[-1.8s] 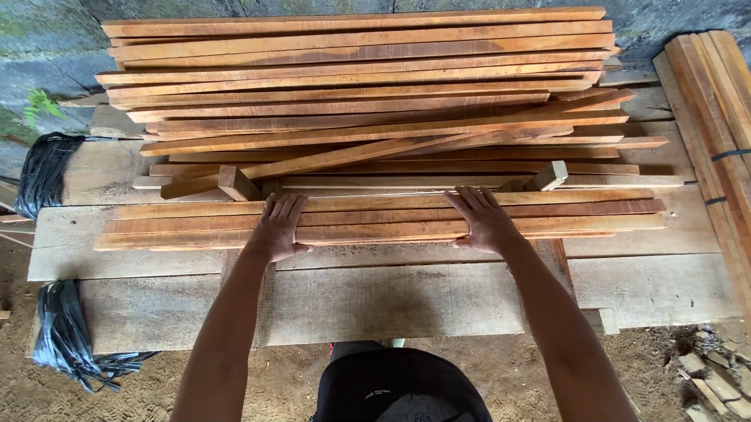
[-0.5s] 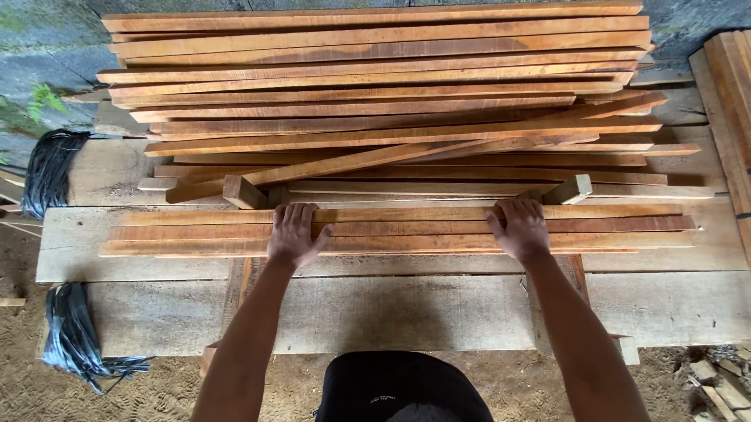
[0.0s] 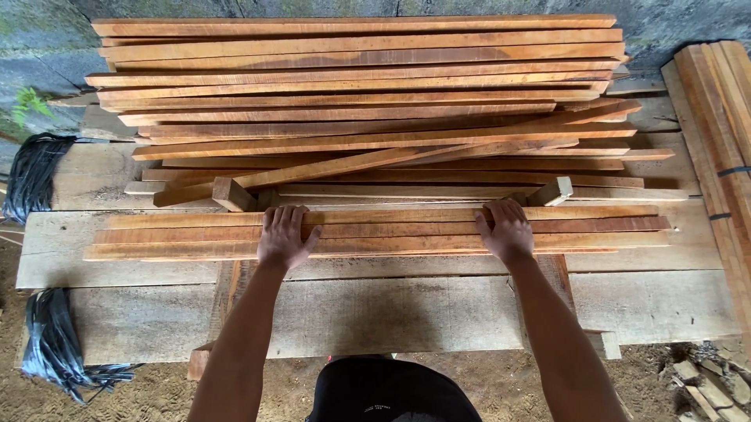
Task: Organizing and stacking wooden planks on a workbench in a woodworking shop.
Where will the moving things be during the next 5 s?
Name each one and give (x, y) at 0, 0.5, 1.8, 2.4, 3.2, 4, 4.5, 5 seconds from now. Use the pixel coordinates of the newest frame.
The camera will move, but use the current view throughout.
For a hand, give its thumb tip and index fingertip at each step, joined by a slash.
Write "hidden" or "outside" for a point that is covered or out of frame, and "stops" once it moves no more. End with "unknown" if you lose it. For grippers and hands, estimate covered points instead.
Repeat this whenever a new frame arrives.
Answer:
bundle of wooden slats: (385, 231) (383, 231) (401, 226) (395, 230) (393, 228) (404, 231) (398, 228) (387, 230)
left hand: (319, 230)/(304, 212) (319, 231)/(305, 212) (436, 225)/(419, 194) (468, 257)/(474, 201) (495, 252)/(518, 206) (505, 255)/(523, 211) (501, 256)/(514, 208) (354, 253)/(359, 216)
right hand: (478, 214)/(486, 207) (480, 212)/(488, 206) (488, 208)/(488, 206) (572, 254)/(580, 207) (584, 253)/(587, 198) (572, 250)/(589, 206) (529, 259)/(529, 212) (511, 256)/(510, 209)

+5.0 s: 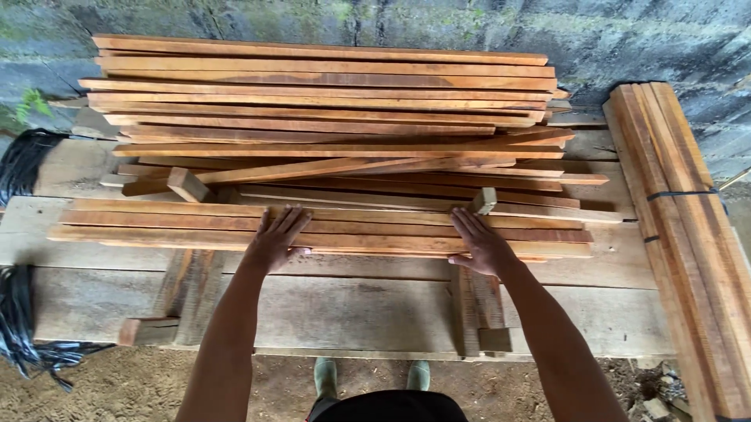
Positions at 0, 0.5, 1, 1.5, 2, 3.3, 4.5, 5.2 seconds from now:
bundle of wooden slats: (336, 230) (331, 227) (321, 230) (320, 228) (313, 226) (310, 230) (299, 232) (298, 228)
left hand: (305, 250)/(311, 216) (310, 251)/(317, 217) (281, 249)/(283, 212) (273, 253)/(284, 208) (270, 252)/(280, 208) (209, 253)/(201, 210) (175, 252)/(164, 203) (173, 250)/(154, 208)
right hand: (453, 263)/(452, 218) (356, 255)/(364, 207) (356, 260)/(360, 207) (362, 261)/(363, 207) (305, 250)/(305, 202) (223, 257)/(235, 205) stops

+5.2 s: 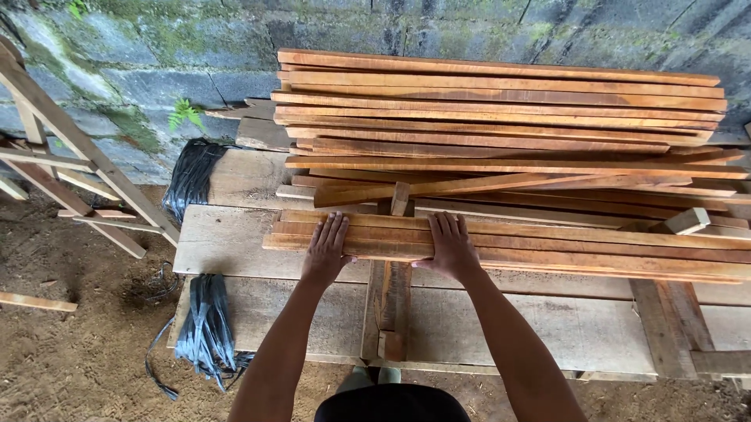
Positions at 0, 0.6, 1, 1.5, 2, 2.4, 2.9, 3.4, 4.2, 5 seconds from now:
left hand: (353, 261)/(346, 218) (355, 259)/(348, 216) (356, 258)/(350, 218) (321, 256)/(283, 250) (328, 253)/(306, 244) (321, 255)/(300, 246) (309, 255)/(292, 245) (307, 249)/(280, 241) (302, 253)/(286, 239) (312, 255)/(288, 241)
right hand: (416, 267)/(430, 217) (418, 264)/(427, 215) (423, 266)/(429, 233) (435, 259)/(434, 241) (434, 259)/(433, 243) (429, 260)/(427, 244) (418, 260)/(417, 244) (438, 259)/(435, 244) (461, 262)/(458, 243) (462, 262)/(458, 244)

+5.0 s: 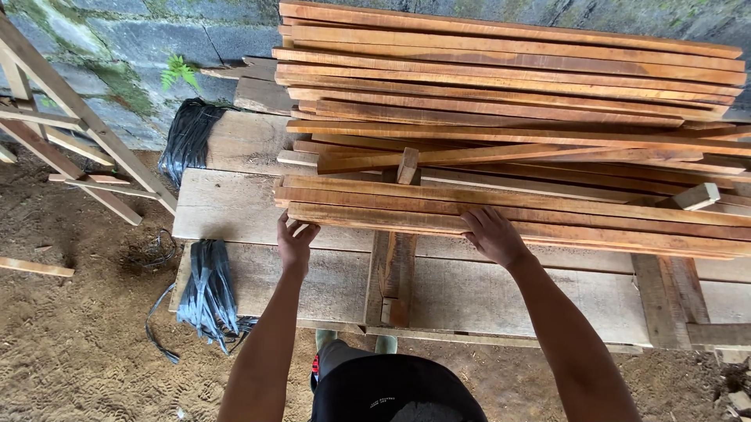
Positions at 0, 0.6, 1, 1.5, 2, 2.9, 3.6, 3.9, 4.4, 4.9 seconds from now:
left hand: (313, 224)/(289, 209) (311, 222)/(291, 211) (304, 222)/(282, 212) (302, 223)/(281, 207) (304, 223)/(288, 207) (300, 219)/(290, 204) (301, 220)/(292, 205) (297, 224)/(288, 210) (290, 220)/(287, 194) (283, 235)/(287, 201)
right hand: (466, 234)/(464, 215) (466, 234)/(463, 215) (462, 234)/(460, 217) (464, 236)/(461, 216) (466, 234)/(461, 216) (468, 235)/(464, 217) (455, 234)/(464, 219) (456, 231)/(457, 216) (452, 220)/(456, 207) (454, 217)/(451, 203)

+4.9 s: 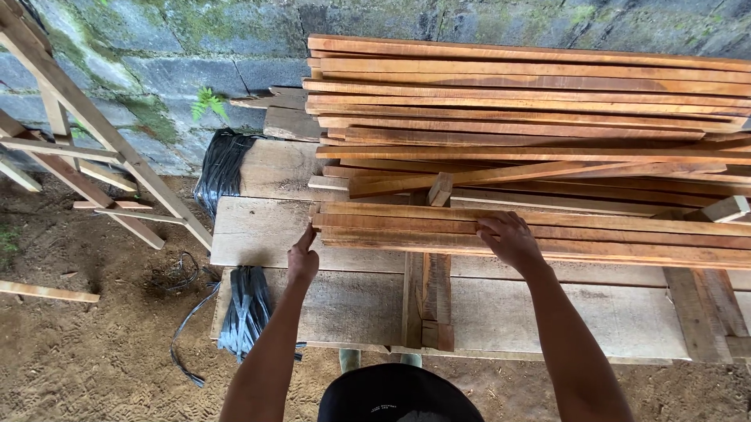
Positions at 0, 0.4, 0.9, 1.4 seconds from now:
left hand: (313, 258)/(315, 224) (320, 258)/(327, 224) (319, 229)/(324, 227) (331, 218)/(329, 222)

